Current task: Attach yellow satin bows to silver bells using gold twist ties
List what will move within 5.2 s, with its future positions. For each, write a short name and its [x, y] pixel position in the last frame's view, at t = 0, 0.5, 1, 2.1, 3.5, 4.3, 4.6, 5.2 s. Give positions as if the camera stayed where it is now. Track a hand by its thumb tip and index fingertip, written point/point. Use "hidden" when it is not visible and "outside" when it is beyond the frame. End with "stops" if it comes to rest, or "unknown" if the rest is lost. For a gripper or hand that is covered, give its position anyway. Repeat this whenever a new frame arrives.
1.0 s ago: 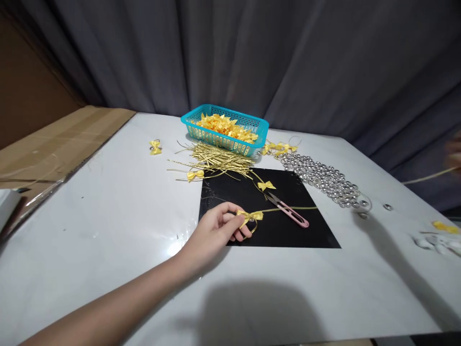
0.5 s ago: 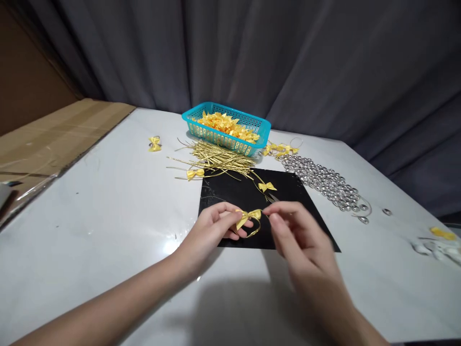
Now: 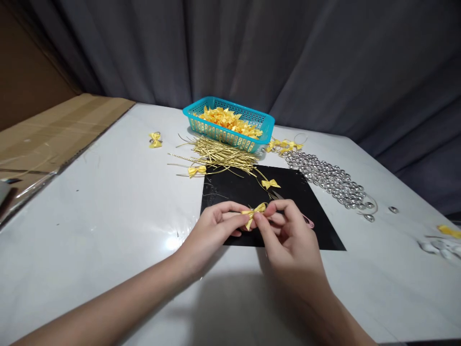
yellow satin bow with silver bell: [253, 213] [253, 219] [251, 217] [250, 219] [245, 214] [261, 254] [262, 254] [250, 227]
long thin gold tie strand: [259, 211] [256, 217] [253, 218] [251, 218] [252, 229] [285, 233] [262, 218] [271, 235]
left hand: [255, 214]/[255, 216] [254, 216]/[255, 223] [248, 216]/[252, 219] [252, 214]/[249, 223] [246, 208]/[244, 218] [259, 249]/[258, 259] [259, 249]/[257, 258] [251, 223]/[247, 234]
right hand: [255, 216]/[264, 218] [253, 217]/[257, 225] [251, 221]/[251, 224] [251, 225]/[250, 230] [257, 234]/[261, 247] [301, 185]/[294, 199] [261, 199]/[262, 203] unknown

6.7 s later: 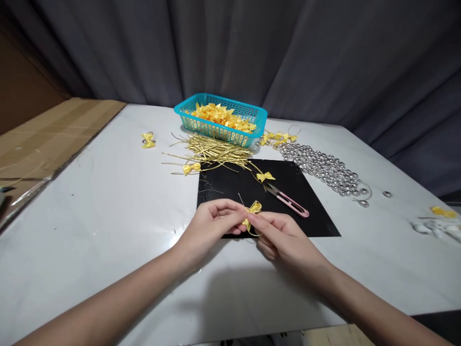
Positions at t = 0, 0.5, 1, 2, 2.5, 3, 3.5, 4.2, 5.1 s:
yellow satin bow with silver bell: [251, 213] [251, 214] [248, 212] [248, 215] [260, 250] [248, 215] [246, 211] [246, 211] [251, 224]
long thin gold tie strand: [249, 223] [251, 224] [249, 225] [274, 227] [256, 213] [269, 210] [256, 231] [253, 234] [255, 231]
left hand: [249, 211]/[250, 215] [251, 211]/[252, 212] [248, 207]/[248, 208] [246, 209]/[246, 217] [264, 243]/[262, 254] [246, 203]/[245, 210] [243, 199]/[243, 205] [245, 202]/[245, 207] [255, 220]/[254, 220]
right hand: [246, 211]/[252, 236] [247, 210]/[251, 233] [246, 213]/[250, 236] [305, 248]/[305, 255] [254, 190]/[254, 195] [293, 219]/[289, 216] [280, 250]/[260, 246] [278, 254]/[260, 252] [245, 210]/[245, 208]

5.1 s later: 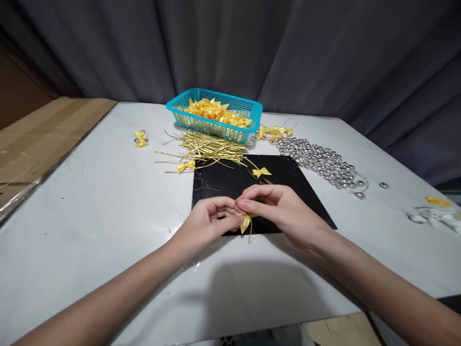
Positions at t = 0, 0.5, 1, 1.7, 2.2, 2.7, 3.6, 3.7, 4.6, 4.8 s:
yellow satin bow with silver bell: [246, 221] [246, 216] [245, 216] [244, 212] [246, 215] [245, 214] [239, 209] [239, 209] stops
long thin gold tie strand: [250, 228] [247, 226] [247, 226] [244, 224] [246, 226] [246, 224] [267, 203] [267, 199] [261, 210] [258, 210]
left hand: [249, 218]/[248, 217] [248, 216]/[243, 210] [246, 210]/[239, 208] [242, 205]/[234, 204] [248, 212]/[244, 221] [249, 211]/[249, 217] [241, 205]/[240, 211] [240, 205]/[239, 212] [241, 210]/[238, 217] [238, 208]/[236, 216]
right hand: [239, 208]/[240, 205] [238, 208]/[240, 203] [237, 203]/[237, 203] [238, 203]/[239, 203] [240, 202]/[240, 204] [238, 202]/[239, 205] [271, 207]/[261, 192] [268, 205]/[261, 181] [262, 206]/[265, 213] [265, 210]/[268, 216]

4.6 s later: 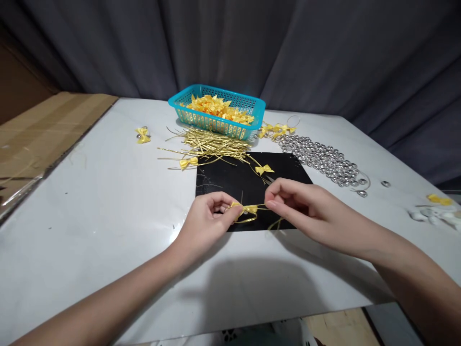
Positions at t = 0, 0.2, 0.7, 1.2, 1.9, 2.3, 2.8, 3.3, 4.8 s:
yellow satin bow with silver bell: [244, 210] [242, 208] [248, 215] [253, 227] [246, 208] [250, 209] [248, 211] [245, 210] [247, 205]
long thin gold tie strand: [266, 206] [263, 206] [266, 204] [261, 215] [257, 214] [253, 217] [249, 209] [252, 208] [259, 211]
left hand: [245, 206]/[242, 213] [243, 204]/[240, 212] [248, 211]/[246, 218] [252, 224]/[250, 230] [248, 204]/[245, 211] [249, 205]/[247, 211] [252, 209]/[250, 216] [248, 215]/[250, 216] [248, 203]/[246, 209]
right hand: [267, 202]/[270, 209] [270, 206]/[273, 212] [257, 206]/[253, 205] [265, 213]/[269, 219] [264, 216]/[255, 218] [274, 234]/[256, 237] [254, 228]/[246, 234] [254, 228]/[246, 234] [267, 227]/[255, 230]

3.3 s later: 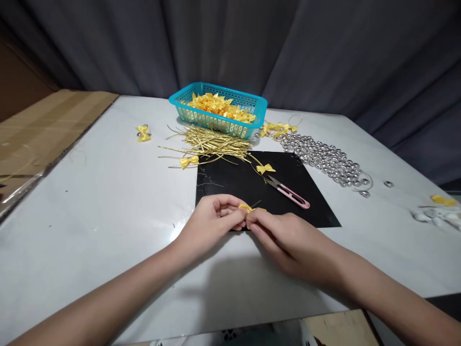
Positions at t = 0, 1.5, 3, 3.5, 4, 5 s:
long thin gold tie strand: [253, 208] [260, 210] [256, 217] [252, 221] [253, 218] [251, 199]
left hand: [249, 215]/[250, 216] [249, 202]/[247, 208] [251, 204]/[252, 215] [248, 203]/[249, 212] [250, 197]/[251, 208] [247, 202]/[247, 211]
right hand: [255, 228]/[247, 234] [269, 227]/[256, 231] [256, 204]/[256, 208] [253, 203]/[253, 207] [254, 194]/[252, 200] [253, 179]/[252, 187]

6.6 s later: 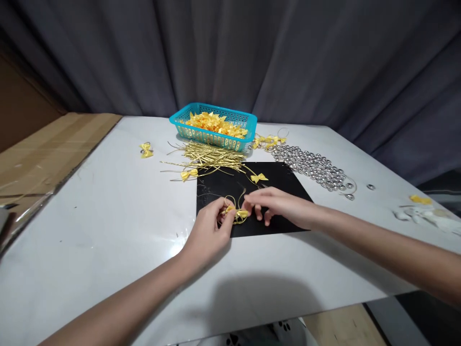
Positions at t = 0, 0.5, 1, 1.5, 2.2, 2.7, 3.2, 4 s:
yellow satin bow with silver bell: [237, 213] [237, 213] [242, 217] [242, 220] [241, 223] [243, 224] [243, 211] [240, 207]
long thin gold tie strand: [240, 202] [242, 207] [242, 212] [249, 196] [241, 155] [234, 147] [229, 184] [233, 182]
left hand: [236, 209]/[235, 216] [235, 208]/[234, 216] [243, 211]/[240, 219] [239, 213]/[240, 221] [237, 216]/[239, 226] [239, 219]/[242, 228] [241, 206]/[239, 213] [236, 201]/[237, 209]
right hand: [240, 196]/[245, 210] [245, 213]/[250, 218] [243, 211]/[238, 214] [263, 172]/[266, 181] [254, 87]/[256, 88] [234, 71]/[237, 72] [240, 166]/[246, 166] [241, 210]/[246, 221]

